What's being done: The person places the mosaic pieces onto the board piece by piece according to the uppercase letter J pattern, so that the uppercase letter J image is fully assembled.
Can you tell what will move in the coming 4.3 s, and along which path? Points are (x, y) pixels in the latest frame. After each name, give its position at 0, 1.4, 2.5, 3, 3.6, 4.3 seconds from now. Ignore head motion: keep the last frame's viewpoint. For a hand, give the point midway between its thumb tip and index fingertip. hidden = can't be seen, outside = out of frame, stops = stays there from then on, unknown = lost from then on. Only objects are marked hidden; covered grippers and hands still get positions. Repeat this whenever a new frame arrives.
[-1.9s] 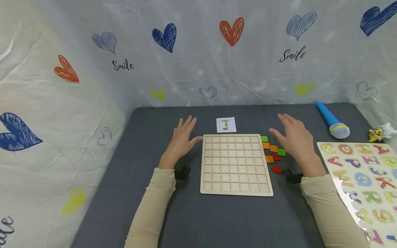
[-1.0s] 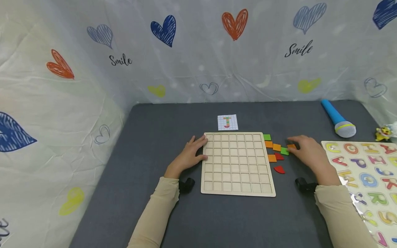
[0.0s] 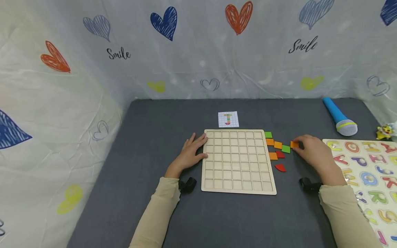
orange square tile: (293, 145) (235, 134) (226, 140) stops
right hand: (292, 147) (232, 135) (223, 142) (223, 141) (232, 140) (273, 142)

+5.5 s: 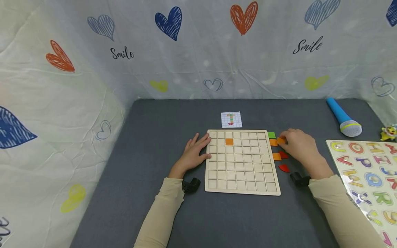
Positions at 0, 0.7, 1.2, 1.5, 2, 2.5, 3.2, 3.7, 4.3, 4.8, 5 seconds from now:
orange square tile: (281, 141) (263, 138) (253, 137) (249, 139) (246, 140) stops
right hand: (279, 142) (262, 139) (251, 139) (247, 140) (244, 140) (244, 141) (246, 140) (267, 136) (272, 135) stops

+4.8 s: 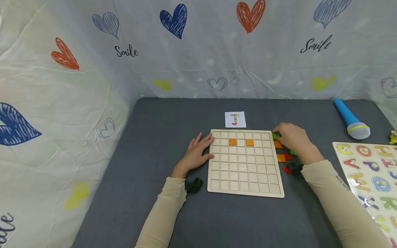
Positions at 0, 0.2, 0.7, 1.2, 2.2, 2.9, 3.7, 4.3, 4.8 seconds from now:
green square tile: (276, 136) (276, 135) (275, 132) (262, 134) (245, 139) (241, 142) stops
right hand: (274, 136) (274, 136) (273, 134) (261, 136) (243, 141) (240, 143) (240, 143) (270, 142) (287, 147)

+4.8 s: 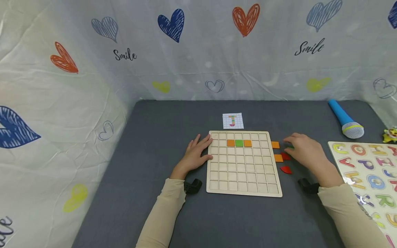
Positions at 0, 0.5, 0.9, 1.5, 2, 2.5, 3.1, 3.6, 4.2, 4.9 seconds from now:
orange square tile: (275, 145) (275, 145) (275, 145) (275, 145) (275, 145) (277, 143) (260, 145) (247, 147) (242, 149) (239, 150)
right hand: (284, 147) (285, 149) (287, 150) (277, 146) (275, 146) (276, 146) (259, 147) (246, 148) (240, 150) (238, 151)

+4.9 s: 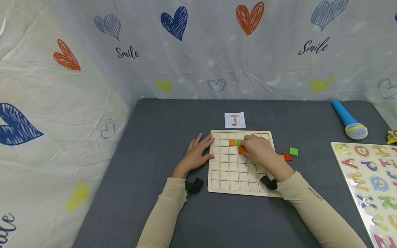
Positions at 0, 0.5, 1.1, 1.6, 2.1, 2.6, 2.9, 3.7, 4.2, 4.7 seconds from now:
green square tile: (293, 152) (293, 152) (293, 152) (293, 152) (294, 151) (293, 149) (287, 147) (261, 149) (249, 154) (244, 157)
right hand: (240, 151) (241, 151) (265, 148) (286, 150) (292, 151) (292, 151) (286, 149) (260, 150) (248, 155) (243, 158)

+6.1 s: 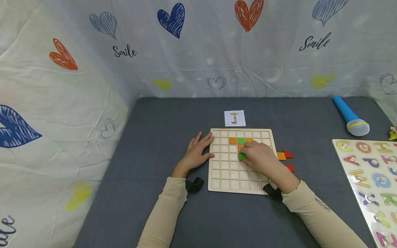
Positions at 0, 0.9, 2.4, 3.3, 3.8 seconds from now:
orange square tile: (281, 156) hidden (281, 153) (260, 156) (250, 160)
right hand: (241, 158) (273, 151) (277, 154) (257, 157) (248, 161)

